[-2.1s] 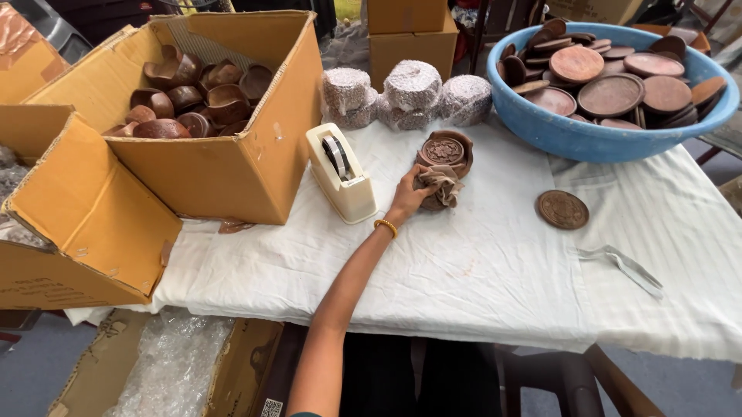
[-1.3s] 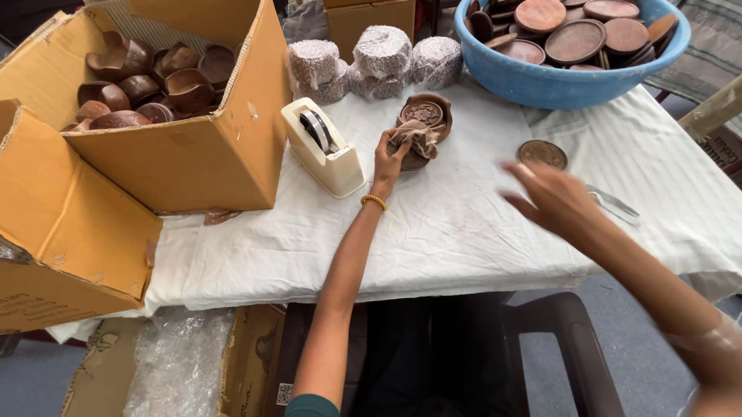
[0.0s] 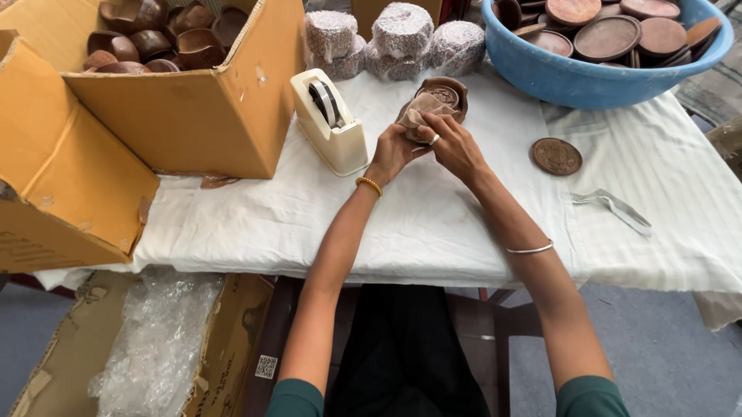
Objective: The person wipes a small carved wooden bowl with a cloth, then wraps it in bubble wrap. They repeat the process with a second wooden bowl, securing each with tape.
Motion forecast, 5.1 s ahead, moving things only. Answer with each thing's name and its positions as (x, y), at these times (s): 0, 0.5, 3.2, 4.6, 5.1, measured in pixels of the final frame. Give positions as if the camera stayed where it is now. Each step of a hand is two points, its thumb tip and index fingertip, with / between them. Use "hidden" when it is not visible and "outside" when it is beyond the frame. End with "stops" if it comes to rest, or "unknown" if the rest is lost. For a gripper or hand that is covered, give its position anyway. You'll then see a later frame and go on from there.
brown wiping cloth: (422, 115) (421, 109) (417, 144) (421, 117) (417, 101)
round carved wooden coaster: (416, 127) (417, 124) (410, 147) (417, 137) (414, 126)
left hand: (406, 123)/(420, 110) (386, 104)/(421, 100) (345, 271)/(359, 264) (399, 116)/(431, 112) (395, 102)/(421, 102)
right hand: (432, 136)/(422, 122) (425, 127)/(420, 112) (420, 163)/(417, 150) (427, 136)/(424, 116) (420, 112)/(420, 89)

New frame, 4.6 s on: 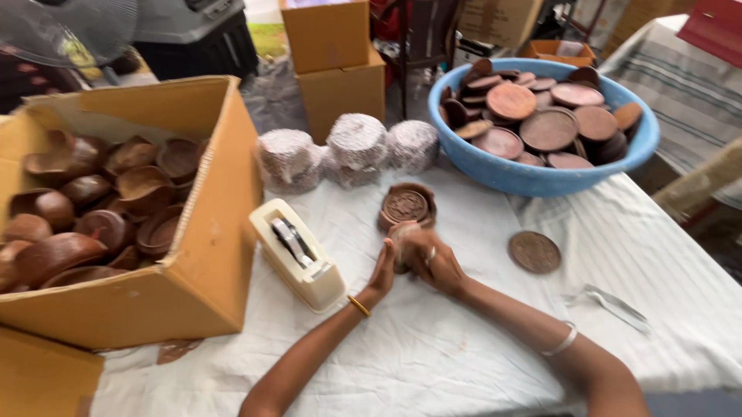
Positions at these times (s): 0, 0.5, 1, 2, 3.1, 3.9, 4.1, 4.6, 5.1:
brown wiping cloth: (405, 236) (401, 230) (396, 229) (420, 213) (422, 221) (406, 233) (403, 232) (430, 217) (424, 239)
round carved wooden coaster: (402, 250) (395, 233) (389, 226) (402, 215) (405, 222) (410, 242) (407, 236) (416, 231) (411, 219)
left hand: (383, 239)/(410, 222) (374, 219)/(396, 207) (353, 214)/(395, 193) (365, 206)/(405, 194) (379, 212)/(400, 193) (387, 214)/(419, 205) (377, 214)/(414, 204) (400, 216)/(425, 206) (400, 216)/(396, 191)
right hand: (413, 251)/(408, 237) (405, 237)/(402, 221) (402, 237)/(402, 220) (422, 219)/(424, 206) (425, 232)/(425, 217) (411, 234)/(413, 229) (409, 239)/(413, 234) (428, 213)/(436, 204) (421, 223)/(426, 217)

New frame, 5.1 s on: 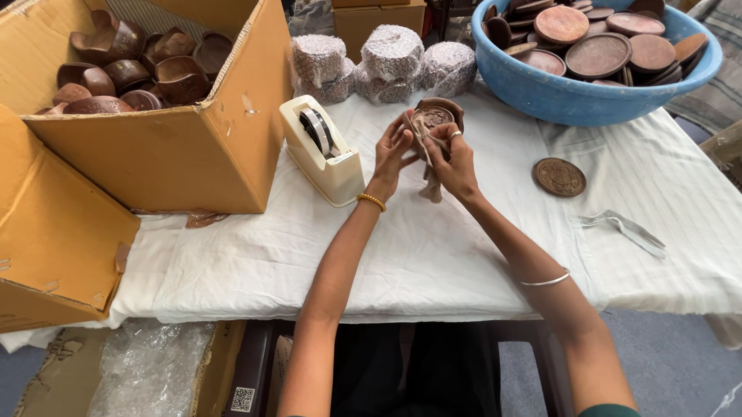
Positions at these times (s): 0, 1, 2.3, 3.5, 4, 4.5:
brown wiping cloth: (430, 156) (421, 121) (450, 139) (445, 128) (442, 120) (410, 131)
round carved wooden coaster: (420, 137) (428, 116) (429, 129) (423, 138) (426, 142) (441, 131)
left hand: (409, 131)/(410, 112) (413, 130)/(415, 113) (422, 133)/(415, 117) (428, 144)/(421, 132) (435, 154)/(433, 141) (399, 122)/(420, 121)
right hand: (429, 139)/(435, 135) (424, 140)/(420, 112) (455, 127)/(451, 119) (443, 133)/(444, 119) (441, 130)/(442, 113) (404, 164)/(399, 133)

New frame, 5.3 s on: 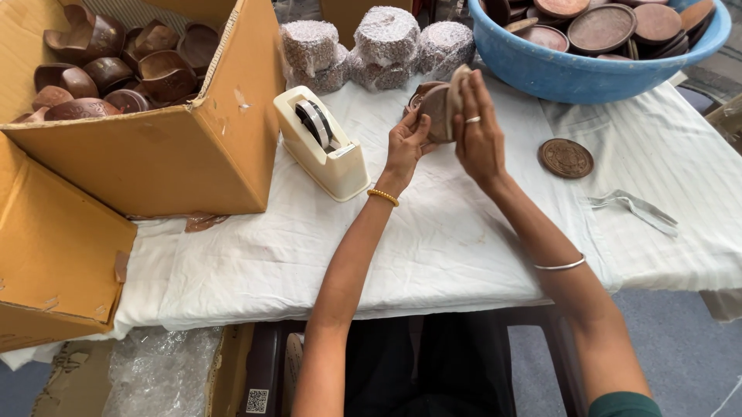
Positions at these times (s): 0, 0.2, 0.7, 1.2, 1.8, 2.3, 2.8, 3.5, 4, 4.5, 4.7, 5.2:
brown wiping cloth: (458, 93) (467, 122) (459, 108) (437, 113) (577, 123) (563, 131) stops
round carved wooden coaster: (437, 114) (435, 116) (430, 115) (433, 123) (394, 106) (427, 105) (432, 99) stops
clear bubble wrap sheet: hidden hidden hidden hidden hidden hidden hidden hidden hidden (135, 350) (59, 349) (154, 302)
clear bubble wrap piece: hidden hidden hidden hidden hidden hidden hidden hidden hidden hidden (97, 389) (193, 403)
left hand: (429, 118)/(434, 107) (412, 108)/(432, 107) (410, 114)/(434, 103) (446, 141)/(444, 120) (396, 114)/(393, 95) (428, 116)/(437, 100) (479, 152)/(495, 139) (612, 408)/(634, 375) (242, 324)/(240, 319) (132, 356)/(106, 355) (17, 345)/(9, 360) (218, 296)/(199, 296)
right hand: (459, 109)/(462, 81) (428, 138)/(425, 105) (435, 133)/(433, 100) (442, 116)/(436, 97) (510, 106)/(527, 92) (491, 118)/(501, 106) (478, 126)/(483, 112) (461, 146)/(467, 127) (445, 145)/(450, 118) (448, 133)/(458, 104) (455, 117)/(464, 96) (238, 314)/(225, 274)

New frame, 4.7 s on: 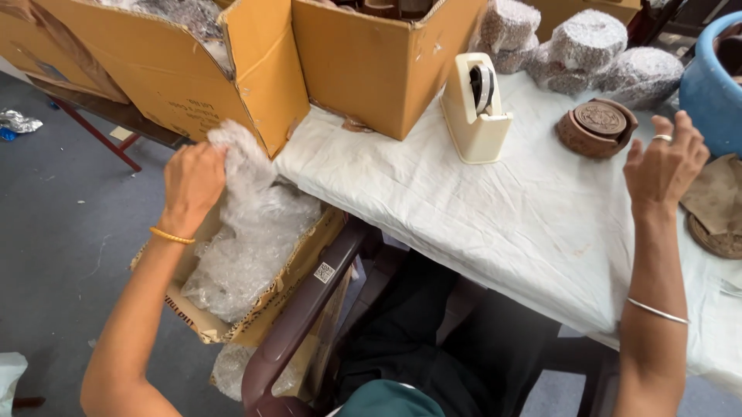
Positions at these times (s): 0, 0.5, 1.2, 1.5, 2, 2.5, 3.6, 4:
clear bubble wrap sheet: (243, 168) (329, 160) (680, 42) (700, 92) (691, 147) (695, 158) (614, 187) (618, 190)
clear bubble wrap piece: (249, 208) (323, 242) (249, 200) (179, 252) hidden hidden hidden hidden
left hand: (228, 150)/(216, 158) (374, 179)/(364, 170) (235, 196)/(228, 213) (229, 265)/(230, 259) (662, 171)/(701, 100) (659, 163)/(642, 131) (605, 130)/(613, 117) (639, 141)/(620, 133)
right hand: (634, 148)/(658, 130) (368, 207)/(378, 170) (727, 58)/(720, 48) (736, 125)/(739, 108) (710, 140)/(694, 126) outside/(736, 144) (681, 139)/(684, 134) (661, 144)/(684, 158)

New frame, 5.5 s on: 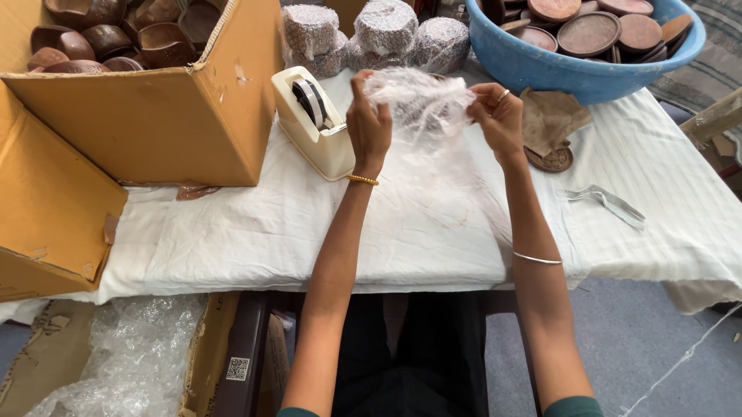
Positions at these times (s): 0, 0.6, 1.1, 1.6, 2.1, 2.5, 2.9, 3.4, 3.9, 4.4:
clear bubble wrap sheet: (420, 110) (443, 149) (421, 152) (427, 151) (427, 147) (441, 153) (449, 157) (444, 167) (441, 159) (446, 160)
left hand: (375, 103)/(371, 73) (408, 123)/(404, 111) (374, 122)/(377, 119) (385, 121)/(387, 123) (418, 117)/(410, 93) (429, 124)/(421, 122) (439, 127)/(429, 95) (423, 114)/(420, 110) (404, 100)/(400, 101) (435, 118)/(428, 122)
right hand: (466, 102)/(468, 92) (463, 115)/(479, 90) (438, 130)/(441, 123) (445, 131)/(444, 130) (443, 109)/(447, 110) (466, 99)/(469, 100) (456, 101)/(466, 112) (439, 119)/(448, 119) (454, 107)/(457, 113) (477, 100)/(475, 101)

